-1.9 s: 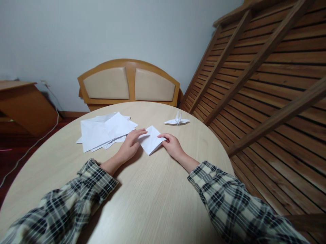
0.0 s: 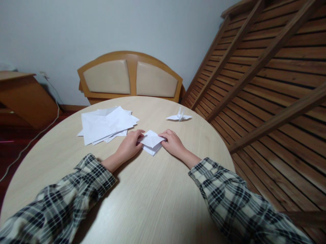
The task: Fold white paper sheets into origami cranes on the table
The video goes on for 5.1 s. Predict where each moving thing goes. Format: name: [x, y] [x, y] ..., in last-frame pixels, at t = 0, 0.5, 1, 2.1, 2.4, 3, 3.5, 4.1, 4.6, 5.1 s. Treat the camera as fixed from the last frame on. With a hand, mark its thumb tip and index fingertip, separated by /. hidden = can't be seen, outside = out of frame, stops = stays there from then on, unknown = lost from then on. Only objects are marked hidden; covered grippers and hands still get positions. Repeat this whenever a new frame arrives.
left hand: [141, 142]/[146, 134] [141, 139]/[146, 132] [142, 135]/[144, 134] [146, 134]/[141, 141] [138, 128]/[144, 132] [144, 133]/[147, 133] [146, 135]/[148, 135] [145, 140]/[147, 139] [144, 137]/[146, 133] [144, 138]/[143, 135]
right hand: [163, 141]/[157, 137] [162, 138]/[156, 138] [161, 135]/[163, 140] stops

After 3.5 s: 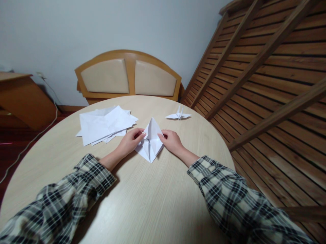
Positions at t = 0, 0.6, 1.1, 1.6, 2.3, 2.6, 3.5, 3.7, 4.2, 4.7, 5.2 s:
partly folded white origami paper: [151, 141] [150, 142] [152, 140] [152, 140] [152, 140] [152, 141] [152, 143] [152, 144] [152, 147] [152, 153] [152, 156]
left hand: [146, 134]/[147, 134] [144, 139]/[146, 138] [143, 137]/[146, 132] [143, 138]/[142, 134] [141, 139]/[146, 135] [141, 139]/[146, 135] [144, 139]/[148, 135] [145, 139]/[148, 132] [147, 138]/[148, 137] [149, 141]/[150, 137] [150, 143]/[151, 138]
right hand: [158, 134]/[159, 140] [158, 135]/[160, 141] [160, 135]/[159, 138] [160, 136]/[161, 139] [160, 136]/[158, 141] [158, 136]/[157, 139] [157, 140]/[159, 140] [157, 141]/[158, 138] [157, 139]/[158, 140] [155, 137]/[161, 141] [155, 135]/[159, 140]

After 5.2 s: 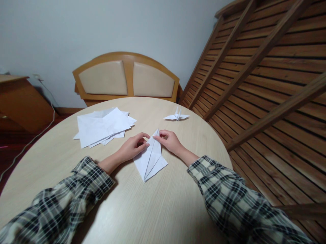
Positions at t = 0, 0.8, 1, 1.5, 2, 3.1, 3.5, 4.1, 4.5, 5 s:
partly folded white origami paper: [151, 157] [151, 158] [151, 158] [149, 148] [147, 146] [148, 141] [152, 133] [152, 134] [145, 127] [149, 132]
left hand: [148, 145]/[150, 140] [149, 145]/[150, 141] [149, 146]/[150, 142] [144, 138]/[145, 136] [142, 139]/[143, 133] [140, 135]/[139, 123] [152, 144]/[150, 128] [150, 149]/[150, 128] [141, 134]/[143, 137] [146, 138]/[147, 142]
right hand: [153, 137]/[157, 141] [157, 132]/[153, 131] [158, 131]/[153, 133] [156, 136]/[155, 130] [149, 155]/[150, 147] [155, 136]/[158, 140] [157, 131]/[160, 134] [154, 134]/[155, 133] [156, 133]/[158, 122] [156, 130]/[156, 135]

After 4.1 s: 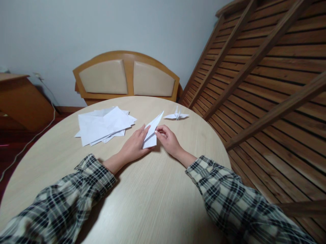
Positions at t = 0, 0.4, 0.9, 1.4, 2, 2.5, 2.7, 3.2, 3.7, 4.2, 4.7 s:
partly folded white origami paper: [152, 132] [145, 126] [150, 131] [152, 133] [151, 136] [150, 136] [149, 135] [150, 135] [150, 136] [152, 142] [152, 142]
left hand: [150, 148]/[151, 127] [142, 133]/[144, 136] [146, 137]/[147, 140] [146, 135]/[146, 137] [144, 132]/[144, 134] [143, 133]/[143, 134] [143, 132]/[142, 133] [146, 136]/[144, 129] [146, 135]/[144, 128] [145, 141]/[148, 133] [153, 151]/[153, 140]
right hand: [155, 132]/[155, 132] [156, 132]/[158, 121] [157, 129]/[156, 134] [159, 128]/[162, 135] [157, 131]/[160, 137] [156, 132]/[159, 138] [156, 132]/[158, 136] [157, 132]/[157, 131] [157, 132]/[157, 126] [157, 137]/[157, 133] [158, 138]/[159, 137]

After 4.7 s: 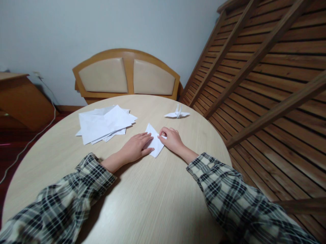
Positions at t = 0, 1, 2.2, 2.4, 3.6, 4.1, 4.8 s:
left hand: [154, 150]/[153, 139] [154, 154]/[156, 141] [154, 154]/[154, 140] [154, 154]/[154, 139] [158, 155]/[154, 137] [157, 155]/[153, 137] [142, 134]/[141, 134]
right hand: [159, 137]/[160, 136] [163, 134]/[161, 134] [158, 140]/[157, 140] [158, 140]/[157, 139] [156, 142]/[159, 137] [162, 136]/[161, 135] [155, 144]/[155, 139]

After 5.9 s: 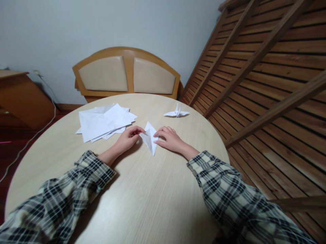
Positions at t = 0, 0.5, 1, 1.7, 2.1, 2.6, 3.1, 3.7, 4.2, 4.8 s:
left hand: [138, 136]/[144, 134] [139, 138]/[145, 138] [143, 137]/[145, 139] [148, 140]/[145, 137] [147, 141]/[145, 136] [146, 140]/[145, 135] [149, 143]/[145, 139] [152, 151]/[146, 139] [146, 138]/[145, 139] [149, 142]/[149, 135]

